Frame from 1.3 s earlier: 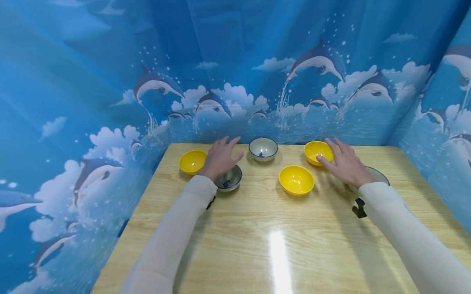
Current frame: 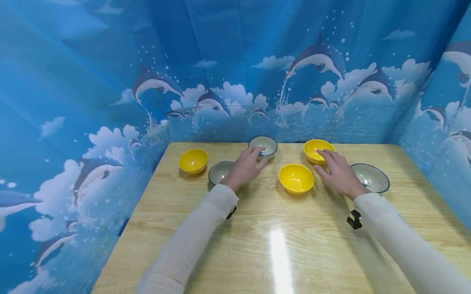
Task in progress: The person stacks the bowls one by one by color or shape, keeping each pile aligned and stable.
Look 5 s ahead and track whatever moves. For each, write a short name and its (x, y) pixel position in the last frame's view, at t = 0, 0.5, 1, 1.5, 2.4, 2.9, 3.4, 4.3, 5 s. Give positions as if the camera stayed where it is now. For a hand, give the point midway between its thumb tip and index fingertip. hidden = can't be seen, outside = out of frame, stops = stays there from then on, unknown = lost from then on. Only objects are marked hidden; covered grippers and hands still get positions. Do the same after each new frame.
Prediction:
yellow plastic bowl: (297, 178) (297, 178) (297, 178) (297, 178) (296, 179) (294, 181) (287, 186) (269, 199) (253, 210)
left hand: (267, 153) (274, 160) (279, 165) (281, 168) (281, 169) (279, 171) (273, 175) (254, 188) (237, 197)
right hand: (315, 157) (310, 162) (307, 165) (307, 167) (307, 170) (305, 173) (300, 178) (282, 191) (266, 202)

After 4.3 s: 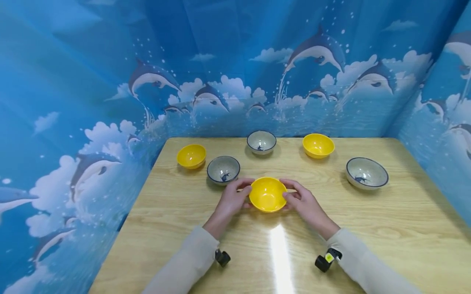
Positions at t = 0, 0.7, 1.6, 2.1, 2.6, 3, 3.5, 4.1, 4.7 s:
yellow plastic bowl: (268, 194) (252, 205) (235, 215) (233, 217) stops
left hand: (252, 184) (236, 192) (221, 201) (218, 202) (218, 202) (211, 196) (183, 172) (174, 161) (177, 156)
right hand: (280, 186) (265, 197) (248, 207) stops

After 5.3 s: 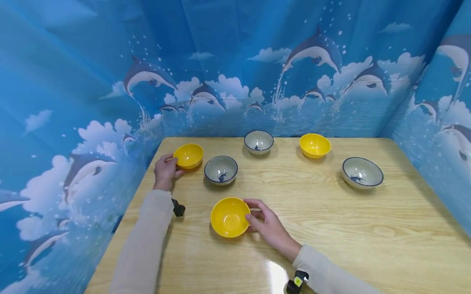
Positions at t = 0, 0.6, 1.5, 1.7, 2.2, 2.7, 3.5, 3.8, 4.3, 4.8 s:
yellow plastic bowl: (188, 156) (187, 156) (190, 162) (193, 165) (202, 177) (211, 189) (223, 205) (226, 209) (228, 213) (229, 214)
left hand: (173, 156) (172, 155) (177, 155) (180, 157) (189, 166) (200, 176) (213, 190) (216, 194) (219, 198) (219, 200)

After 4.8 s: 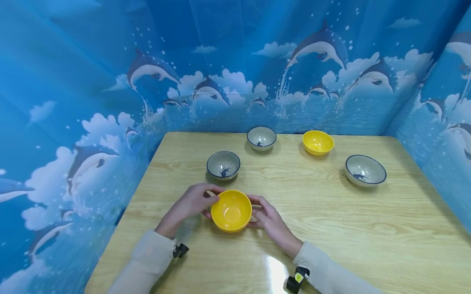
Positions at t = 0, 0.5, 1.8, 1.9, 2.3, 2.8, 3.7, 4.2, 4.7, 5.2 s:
right hand: (248, 203) (249, 203) (300, 169) (304, 165) (320, 148) (330, 135) (331, 135) (331, 138) stops

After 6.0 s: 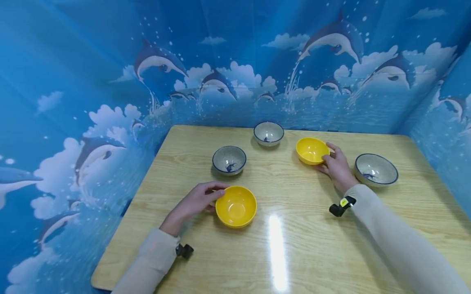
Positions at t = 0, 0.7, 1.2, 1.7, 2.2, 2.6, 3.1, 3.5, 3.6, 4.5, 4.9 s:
yellow plastic bowl: (313, 151) (299, 158) (285, 164) (272, 172) (260, 178) (252, 183) (245, 191) (244, 196) (242, 196) (238, 202) (238, 203)
right hand: (327, 149) (312, 155) (299, 159) (285, 165) (273, 170) (265, 173) (257, 179) (255, 183) (254, 183) (249, 190) (249, 191)

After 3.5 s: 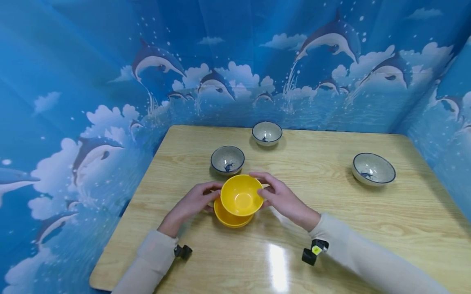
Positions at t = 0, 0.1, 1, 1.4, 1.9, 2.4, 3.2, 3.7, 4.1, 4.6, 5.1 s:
yellow plastic bowl: (242, 195) (240, 196) (236, 202) stops
right hand: (253, 182) (252, 183) (247, 190) (247, 191) (247, 191) (246, 191) (252, 188) (278, 178) (307, 164) (334, 153) (356, 145)

